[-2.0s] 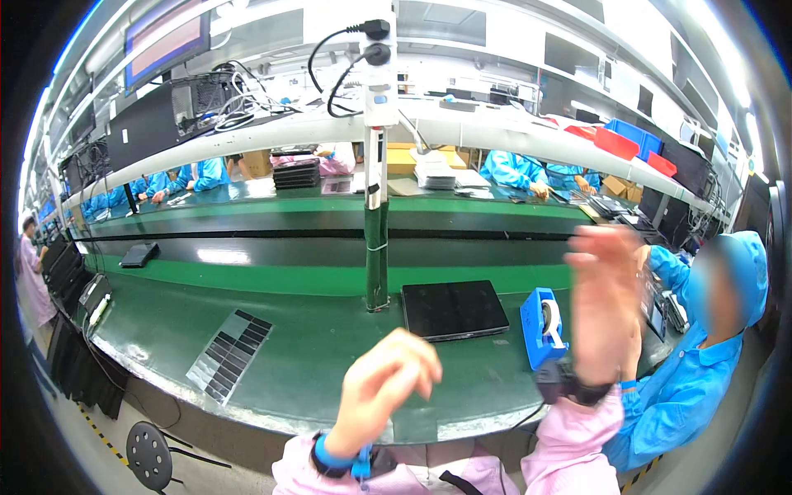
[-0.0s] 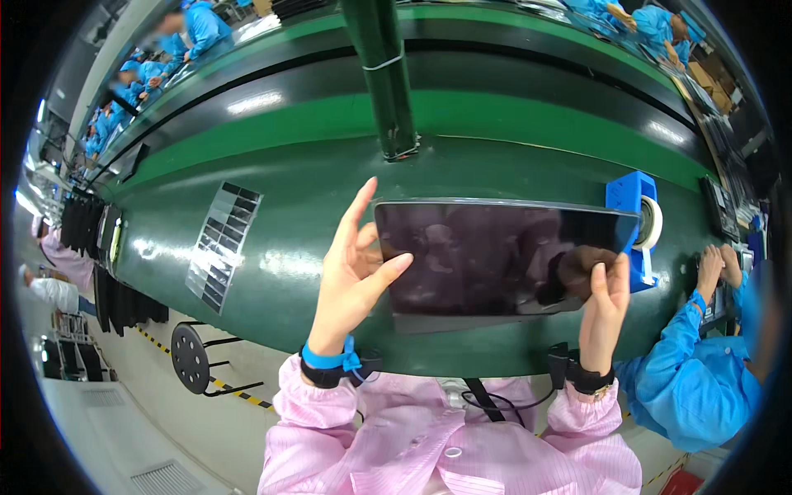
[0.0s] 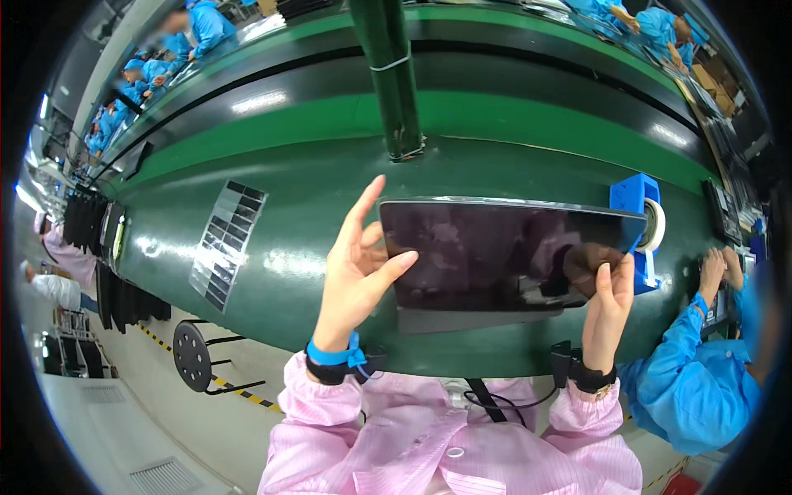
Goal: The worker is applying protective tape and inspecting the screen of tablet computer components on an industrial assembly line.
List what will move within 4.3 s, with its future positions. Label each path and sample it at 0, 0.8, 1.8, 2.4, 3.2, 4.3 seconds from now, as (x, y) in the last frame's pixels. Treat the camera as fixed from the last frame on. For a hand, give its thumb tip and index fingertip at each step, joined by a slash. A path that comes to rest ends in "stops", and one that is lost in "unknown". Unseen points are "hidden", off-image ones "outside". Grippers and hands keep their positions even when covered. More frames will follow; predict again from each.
black Acer tablet: (507, 255) (504, 249) (522, 255) (519, 256) (520, 250) (489, 280)
piece of white tape: hidden hidden hidden hidden (642, 292) (628, 239)
left hand: (412, 253)/(369, 182) (408, 257)/(399, 235) (388, 264)/(362, 244) (387, 258)/(361, 241) (380, 258)/(354, 237) (385, 284)/(371, 272)
right hand: (604, 263)/(604, 244) (594, 257)/(600, 226) (646, 269)/(651, 274) (659, 274)/(672, 265) (641, 297)/(643, 293) (601, 272)/(639, 228)

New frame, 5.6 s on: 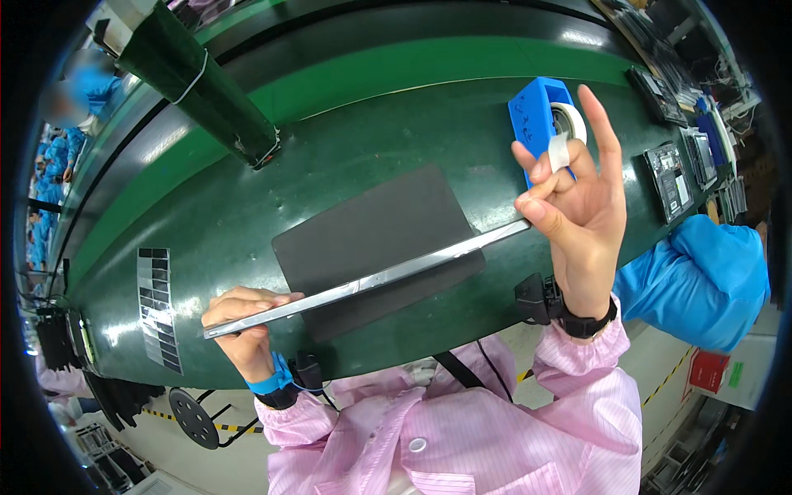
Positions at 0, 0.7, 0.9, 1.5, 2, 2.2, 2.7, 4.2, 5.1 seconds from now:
black Acer tablet: (377, 280) (375, 284) (374, 281) (376, 278) (370, 277) (368, 278) (378, 279) (385, 287) (379, 296)
piece of white tape: (558, 152) (538, 168) (577, 181) (558, 222) (506, 231) (501, 227) (503, 228) (494, 255) (513, 253)
left hand: (262, 336)/(258, 305) (263, 336)/(262, 307) (258, 330)/(257, 303) (249, 330)/(251, 302) (254, 328)/(254, 299) (255, 328)/(259, 300) (255, 337)/(263, 303) (280, 337)/(236, 293) (291, 324)/(256, 306)
right hand: (524, 201)/(585, 99) (544, 160)/(535, 145) (581, 177)/(574, 165) (568, 218)/(571, 207) (521, 231)/(509, 200) (514, 228)/(504, 176) (501, 259)/(526, 208) (503, 266)/(495, 237) (499, 178)/(457, 174)

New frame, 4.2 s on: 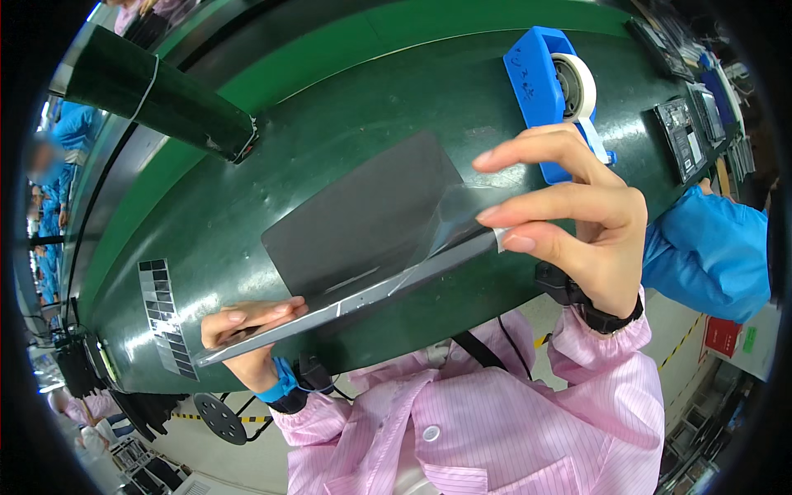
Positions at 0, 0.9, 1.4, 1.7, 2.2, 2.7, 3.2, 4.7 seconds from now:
black Acer tablet: (377, 285) (376, 288) (372, 289) (378, 290) (354, 270) (346, 217) (366, 304) (343, 249)
piece of white tape: (501, 239) (524, 229) (524, 219) (533, 230) (507, 194) (405, 92) hidden hidden
left hand: (276, 344)/(226, 303) (285, 328)/(247, 316) (283, 330)/(249, 316) (288, 345)/(249, 311) (275, 333)/(223, 273) (289, 293)/(272, 268) (237, 401)/(293, 326) (261, 312)/(268, 315)
right hand: (514, 252)/(501, 217) (501, 144)/(451, 142) (525, 157)/(487, 100) (655, 106)/(580, 70) (488, 245)/(473, 173) (475, 195)/(469, 152) (578, 201)/(539, 189) (518, 133)/(496, 125)

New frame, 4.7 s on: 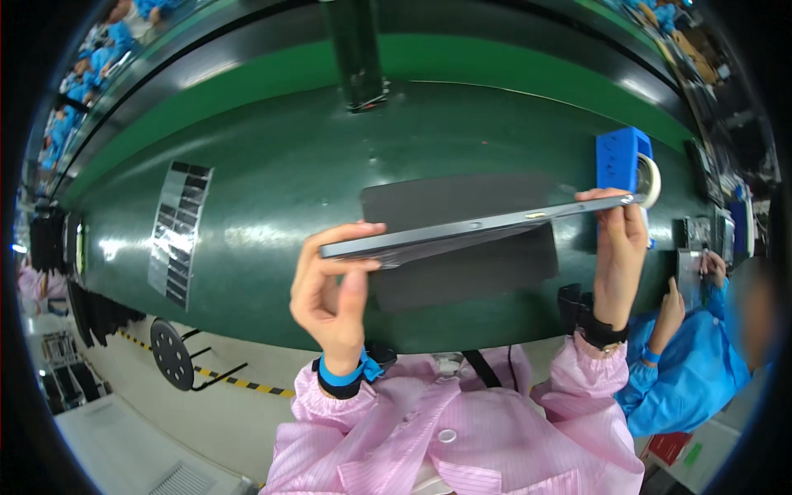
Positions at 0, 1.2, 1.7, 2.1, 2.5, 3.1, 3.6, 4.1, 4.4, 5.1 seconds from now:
black Acer tablet: (476, 233) (482, 215) (481, 216) (478, 220) (476, 221) (480, 216) (474, 215) (486, 225) (490, 236) (484, 237)
piece of white tape: hidden hidden hidden hidden (632, 257) (633, 251) (626, 253) (643, 283) (682, 250) (454, 280)
left hand: (368, 258)/(373, 264) (361, 243)/(343, 222) (362, 243)/(349, 227) (359, 243)/(345, 230) (358, 244)/(343, 231) (362, 239)/(349, 230) (362, 242)/(347, 232) (384, 245)/(375, 232) (402, 253)/(393, 240) (409, 248)/(403, 233)
right hand: (616, 204)/(601, 192) (646, 238)/(646, 237) (657, 238)/(660, 229) (647, 260)/(652, 257) (635, 261)/(637, 257) (630, 260)/(633, 254) (625, 260)/(627, 253) (655, 280)/(654, 273) (698, 270)/(698, 254) (469, 270)/(477, 234)

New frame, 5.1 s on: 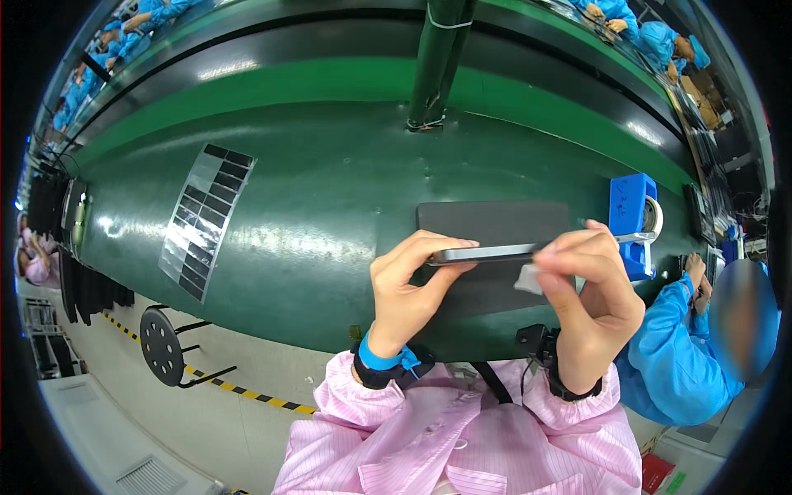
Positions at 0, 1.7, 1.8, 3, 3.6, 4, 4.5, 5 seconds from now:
black Acer tablet: (532, 252) (521, 266) (523, 266) (524, 265) (520, 258) (508, 256) (506, 256) (518, 261)
piece of white tape: (530, 280) (489, 252) (496, 254) (495, 296) (496, 293) (493, 275) (486, 288) (488, 265)
left hand: (464, 259)/(463, 245) (444, 276)/(462, 245) (445, 275)/(463, 245) (457, 354)/(470, 270) (452, 299)/(462, 272) (459, 304)/(463, 269) (456, 287)/(456, 263) (461, 298)/(458, 247)
right hand: (538, 273)/(553, 243) (505, 271)/(510, 263) (515, 277)/(519, 260) (509, 312)/(538, 222) (522, 320)/(527, 282) (490, 309)/(487, 271) (483, 294)/(490, 269) (559, 282)/(582, 217)

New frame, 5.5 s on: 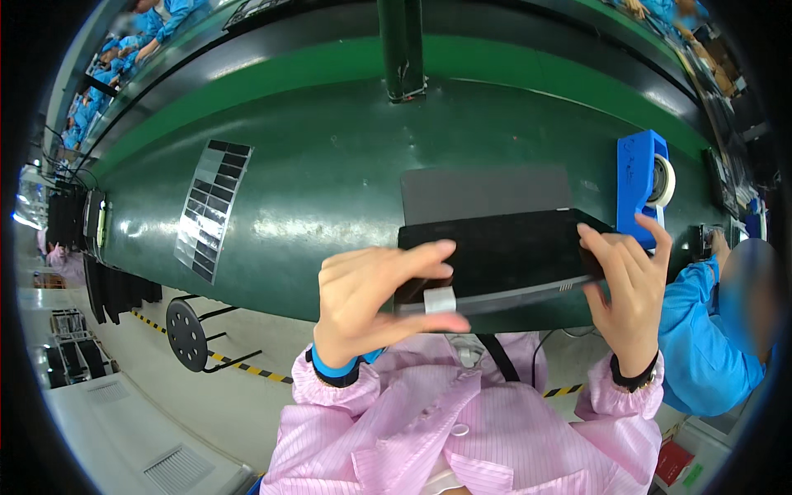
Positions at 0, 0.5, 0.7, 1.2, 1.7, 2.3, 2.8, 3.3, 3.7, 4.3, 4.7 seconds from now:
black Acer tablet: (507, 260) (494, 283) (493, 278) (498, 239) (489, 224) (481, 227) (485, 217) (556, 79) (505, 26) (447, 36) (426, 38)
piece of white tape: (563, 209) (564, 214) (565, 214) (573, 169) (554, 155) (548, 158) (554, 148) (628, 61) hidden hidden hidden
piece of white tape: (439, 299) (431, 346) (432, 339) (435, 313) (432, 293) (415, 298) (409, 284) (385, 15) outside outside outside
left hand: (460, 327)/(439, 246) (425, 355)/(398, 309) (426, 319)/(426, 300) (421, 275)/(425, 259) (416, 260)/(395, 237) (410, 274)/(387, 231) (398, 260)/(382, 223) (365, 263)/(381, 236) unknown
right hand: (591, 276)/(590, 233) (553, 323)/(546, 307) (538, 328)/(540, 302) (592, 251)/(589, 232) (578, 239)/(579, 218) (561, 258)/(570, 223) (580, 253)/(579, 216) (636, 134)/(641, 116) (564, 57)/(566, 50) (510, 47)/(508, 38) (511, 41)/(504, 38)

